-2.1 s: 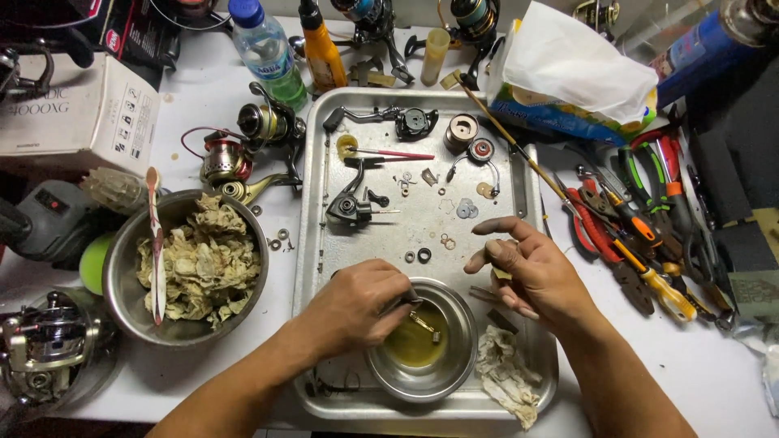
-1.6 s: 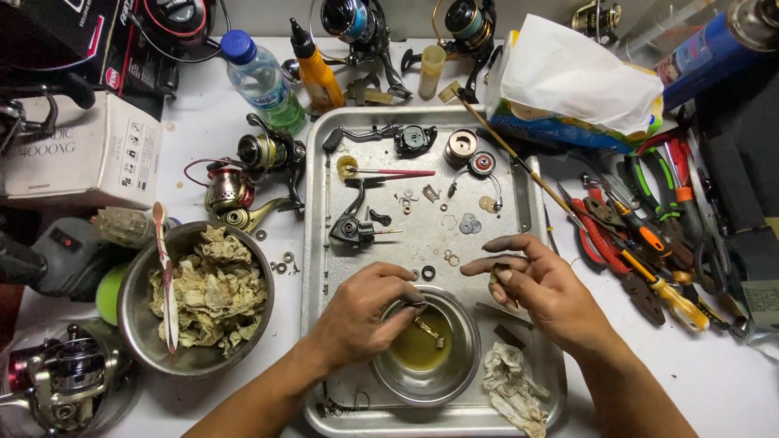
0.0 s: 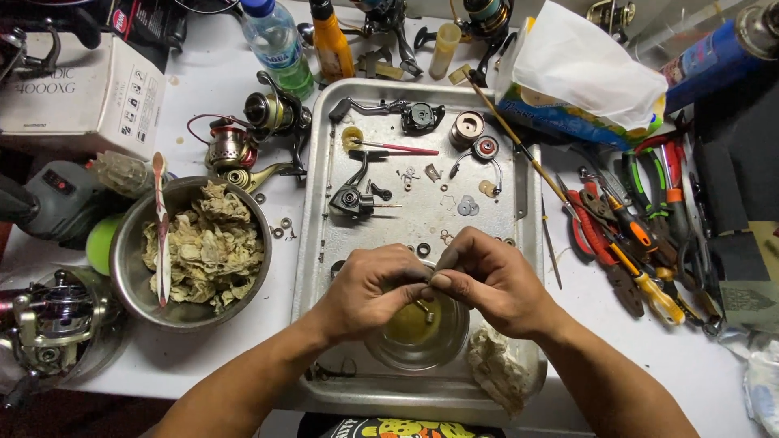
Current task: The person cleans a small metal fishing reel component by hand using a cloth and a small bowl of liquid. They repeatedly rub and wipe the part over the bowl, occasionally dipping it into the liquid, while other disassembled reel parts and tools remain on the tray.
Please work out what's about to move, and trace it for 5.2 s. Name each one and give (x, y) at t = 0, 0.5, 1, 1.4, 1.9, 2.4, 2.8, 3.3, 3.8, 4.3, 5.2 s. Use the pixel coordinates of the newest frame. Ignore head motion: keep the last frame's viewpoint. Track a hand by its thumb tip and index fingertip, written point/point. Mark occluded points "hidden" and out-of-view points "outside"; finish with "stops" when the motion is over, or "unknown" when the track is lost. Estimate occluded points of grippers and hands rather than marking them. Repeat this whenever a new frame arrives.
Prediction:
small metal reel part: (430, 280) (426, 278) (425, 285) (426, 289) (428, 291) (429, 290) (426, 288) (425, 288) (436, 289) (431, 301) (426, 300)
left hand: (433, 287)/(439, 287) (433, 286)/(439, 285) (433, 288)/(440, 292) (433, 291)/(435, 295) (432, 291)/(435, 294) (431, 289)/(433, 291) (437, 295)/(433, 302) (437, 293)/(436, 295) (433, 289)/(436, 288) (436, 302)/(442, 303) (435, 305)/(439, 309)
right hand: (435, 275)/(437, 268) (429, 274)/(431, 267) (426, 281)/(431, 275) (429, 287)/(434, 281) (430, 287)/(436, 284) (431, 286)/(437, 282) (429, 284)/(435, 281) (427, 284)/(432, 281) (437, 285)/(442, 282) (425, 301)/(430, 292) (424, 300)/(430, 292)

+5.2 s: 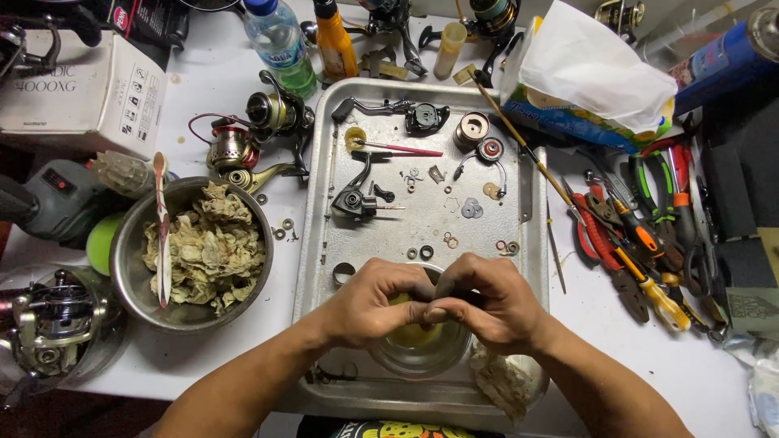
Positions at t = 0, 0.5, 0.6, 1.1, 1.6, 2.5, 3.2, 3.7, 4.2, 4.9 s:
right hand: (428, 306)/(434, 297) (422, 301)/(428, 292) (433, 292)/(438, 286) (448, 288)/(451, 280) (426, 301)/(433, 292) (430, 299)/(437, 290) (422, 305)/(427, 296) stops

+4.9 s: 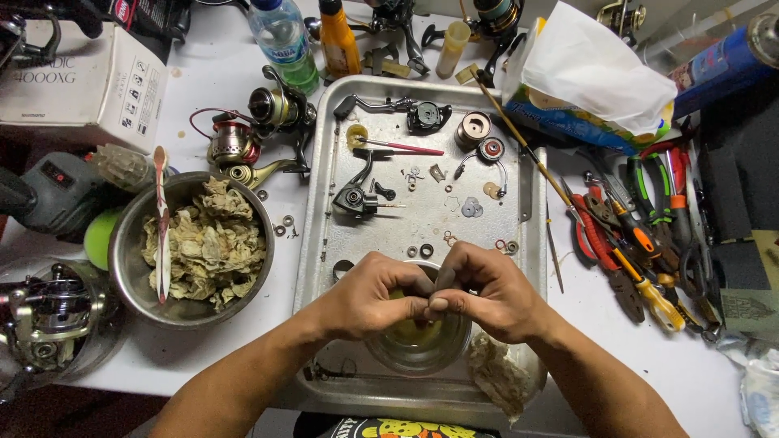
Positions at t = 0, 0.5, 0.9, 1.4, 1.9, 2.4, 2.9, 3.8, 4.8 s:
left hand: (438, 311)/(440, 310) (439, 306)/(441, 309) (438, 300)/(440, 302) stops
right hand: (428, 303)/(432, 292) (424, 300)/(430, 291) (452, 270)/(455, 266) (436, 293)/(446, 289) (432, 298)/(441, 287) (431, 302)/(439, 289) (431, 304)/(448, 294) (433, 314)/(454, 302) (434, 312)/(453, 299)

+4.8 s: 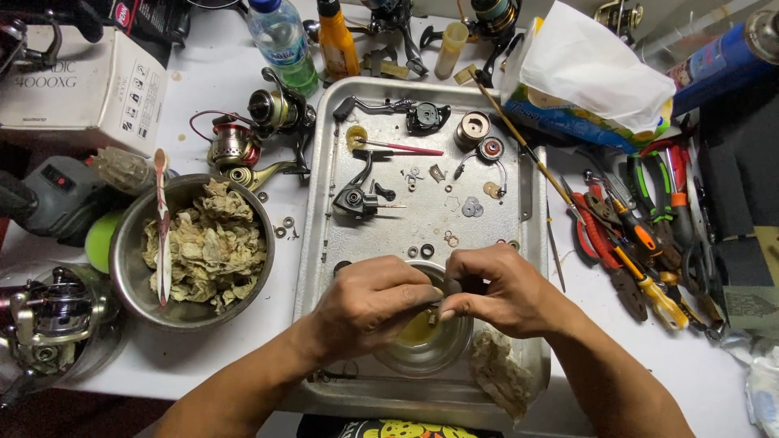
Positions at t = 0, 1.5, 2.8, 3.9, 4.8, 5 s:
right hand: (434, 310)/(453, 298) (451, 291)/(460, 290) (433, 296)/(448, 289) (427, 301)/(442, 294) stops

